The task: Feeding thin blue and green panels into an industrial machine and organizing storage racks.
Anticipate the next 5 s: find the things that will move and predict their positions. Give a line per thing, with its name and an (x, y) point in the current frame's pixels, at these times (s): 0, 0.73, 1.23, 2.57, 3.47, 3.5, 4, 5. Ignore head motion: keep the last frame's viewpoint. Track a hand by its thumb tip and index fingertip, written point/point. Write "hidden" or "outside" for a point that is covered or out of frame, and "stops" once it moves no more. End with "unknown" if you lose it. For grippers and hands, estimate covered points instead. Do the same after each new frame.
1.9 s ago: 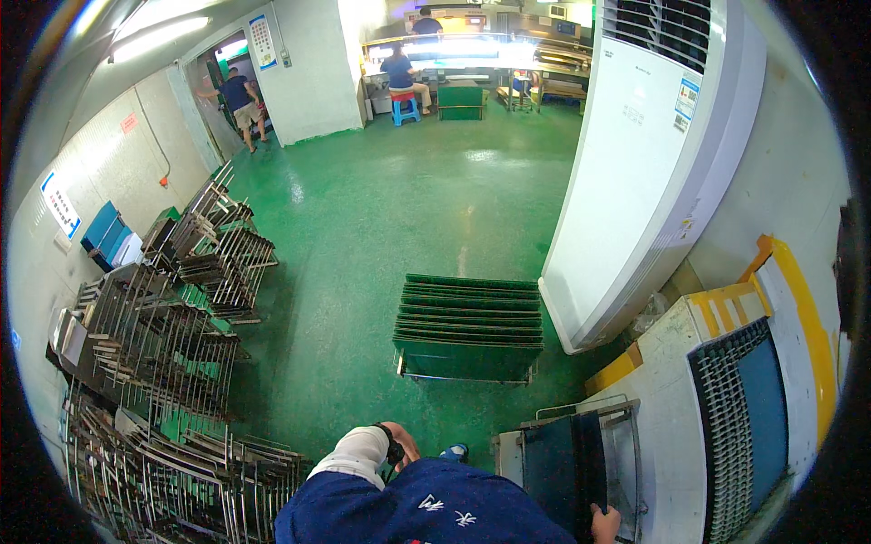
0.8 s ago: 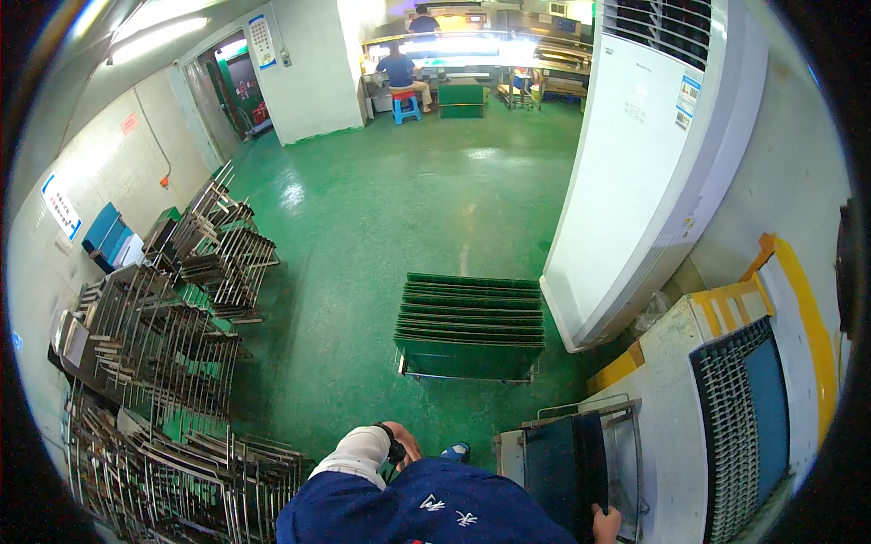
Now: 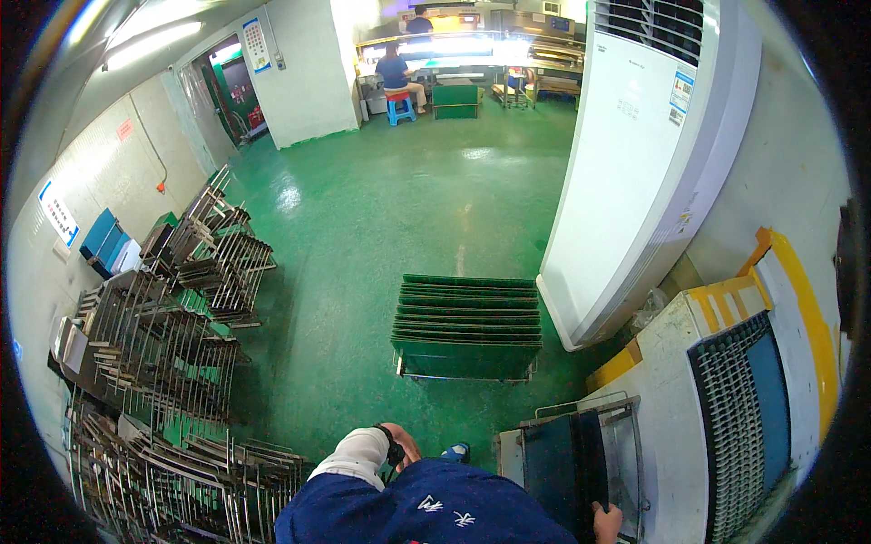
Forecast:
thin blue panel: (589, 472) (589, 471) hidden (583, 473) (745, 453) (741, 455) (725, 455) (748, 425)

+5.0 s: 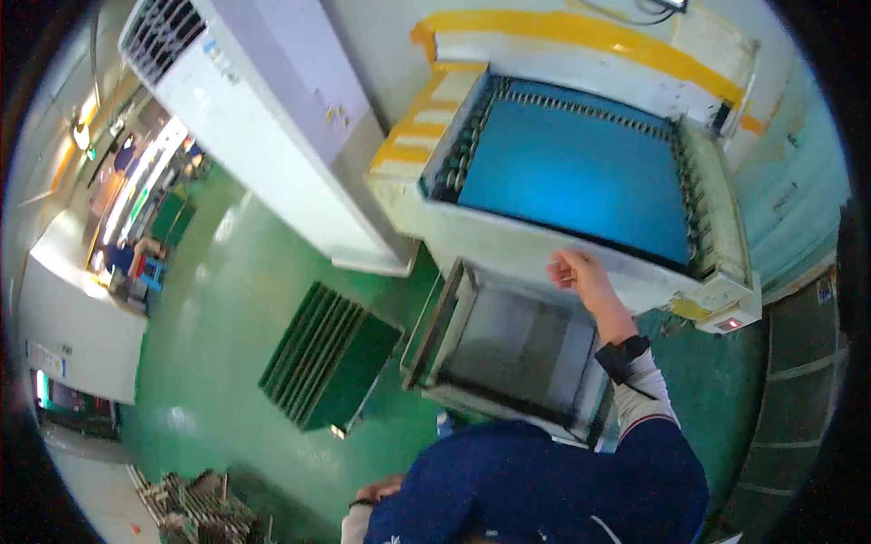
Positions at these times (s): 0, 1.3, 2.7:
thin blue panel: hidden (484, 384) (497, 355)
right hand: (567, 249)/(555, 259) (525, 388)/(531, 387) (537, 370)/(556, 362)

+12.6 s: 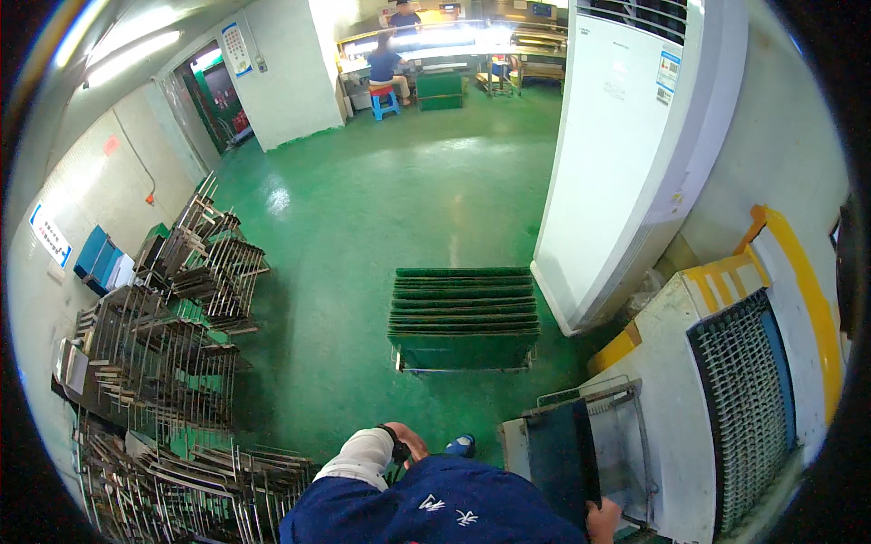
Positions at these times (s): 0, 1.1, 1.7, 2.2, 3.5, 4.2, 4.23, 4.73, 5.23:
thin blue panel: (580, 462) (755, 429) (772, 414) (771, 410) (768, 394) stops
right hand: (589, 504)/(597, 503) (729, 487)/(735, 480) (735, 444)/(729, 441) (729, 433)/(741, 427) (694, 455)/(703, 446) (583, 502)/(580, 503) (584, 502)/(581, 503) (591, 502)/(595, 500) (587, 501)/(593, 500)

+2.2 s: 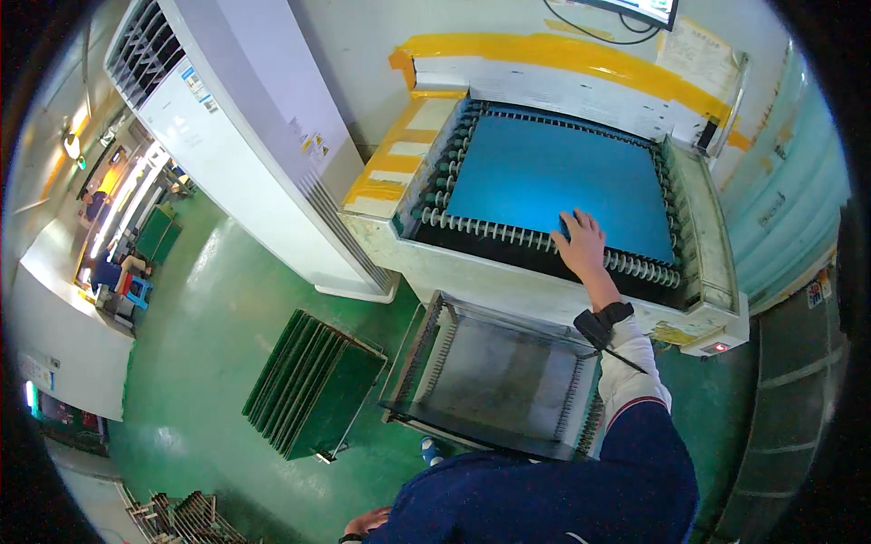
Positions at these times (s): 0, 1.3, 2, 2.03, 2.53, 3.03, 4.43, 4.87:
thin blue panel: (561, 184) (502, 207) stops
thin blue panel: hidden hidden (458, 424) (458, 424) (462, 420) (459, 429) (469, 412) (472, 410)
right hand: (557, 233)/(565, 214) (532, 303)/(534, 285) (495, 432)/(501, 427) (496, 431)/(502, 427) (502, 423)/(509, 413) (499, 426)/(507, 415) (515, 415)/(522, 408) (519, 413)/(525, 407)

